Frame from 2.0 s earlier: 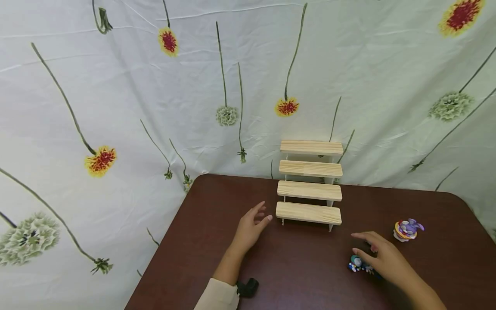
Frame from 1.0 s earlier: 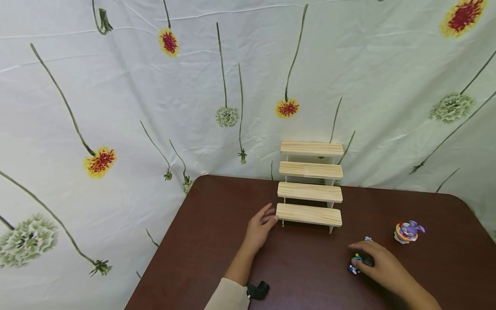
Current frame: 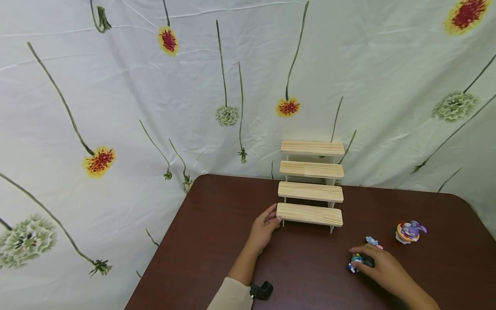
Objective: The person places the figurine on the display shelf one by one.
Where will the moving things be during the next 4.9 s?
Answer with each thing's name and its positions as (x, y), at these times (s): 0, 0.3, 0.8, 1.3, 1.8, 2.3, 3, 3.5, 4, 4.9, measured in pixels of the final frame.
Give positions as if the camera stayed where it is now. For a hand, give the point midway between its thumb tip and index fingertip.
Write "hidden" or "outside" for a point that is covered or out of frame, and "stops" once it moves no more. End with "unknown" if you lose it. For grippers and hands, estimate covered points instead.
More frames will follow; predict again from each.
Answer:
turquoise figurine with rainbow hair: (355, 262) (355, 259) (354, 250) (350, 246) (346, 241) (338, 236) (328, 228) (323, 225) (314, 221) (304, 217)
right hand: (338, 257) (339, 254) (338, 246) (335, 240) (331, 236) (324, 231) (315, 224) (309, 221) (301, 219) (289, 215)

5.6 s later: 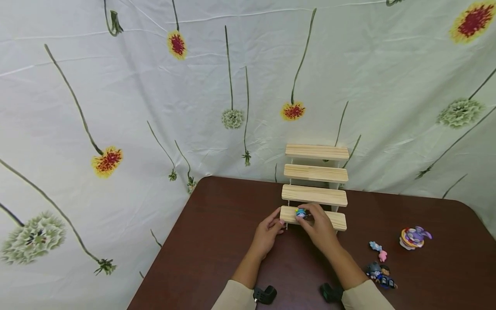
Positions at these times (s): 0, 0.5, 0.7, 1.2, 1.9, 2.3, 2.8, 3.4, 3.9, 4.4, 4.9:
right hand: (287, 213) (283, 209) (283, 209) (284, 210) (284, 208) (287, 206) (295, 206) (305, 210) (316, 216) (328, 222) (340, 228)

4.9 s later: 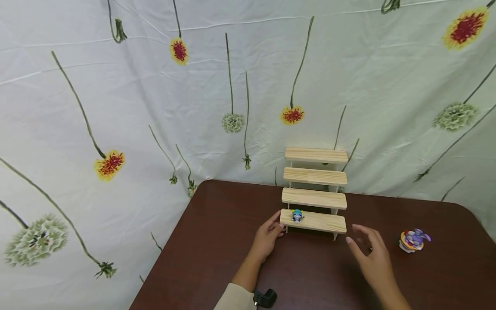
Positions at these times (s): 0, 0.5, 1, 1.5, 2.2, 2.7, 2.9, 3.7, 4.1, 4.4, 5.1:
dark-haired figurine in a blue shirt: (386, 281) (386, 281) (386, 281) (386, 281) (386, 281) (386, 281) (386, 281) (388, 280) (390, 275) (390, 272) (385, 264)
right hand: (340, 231) (350, 239) (362, 249) (372, 260) (372, 272) (372, 274) (371, 276) (375, 272) (376, 268) (377, 264) (371, 256)

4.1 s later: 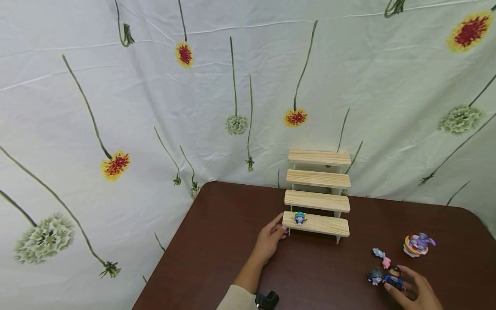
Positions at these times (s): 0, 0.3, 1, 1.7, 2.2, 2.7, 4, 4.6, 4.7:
dark-haired figurine in a blue shirt: (394, 279) (394, 276) (389, 267) (382, 259) (378, 252) (369, 246) (336, 234) (328, 228) (327, 227)
right hand: (380, 272) (381, 268) (375, 259) (364, 252) (362, 242) (353, 237) (324, 229) (316, 225) (315, 224)

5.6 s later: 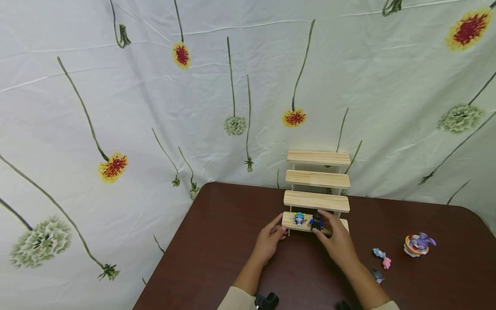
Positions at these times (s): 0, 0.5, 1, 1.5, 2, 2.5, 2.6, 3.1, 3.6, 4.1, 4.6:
right hand: (305, 220) (304, 218) (304, 218) (306, 219) (315, 219) (322, 219) (324, 220) (332, 225) (341, 234) (353, 242) (359, 251)

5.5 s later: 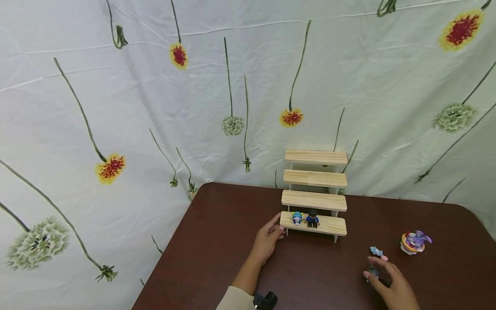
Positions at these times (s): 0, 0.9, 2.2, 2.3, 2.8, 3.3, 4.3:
small gray figurine: (373, 274) (372, 274) (365, 257) (364, 254) (361, 246) (355, 239) (346, 228)
right hand: (354, 263) (356, 271) (349, 251) (348, 249) (345, 240) (339, 234) (332, 225)

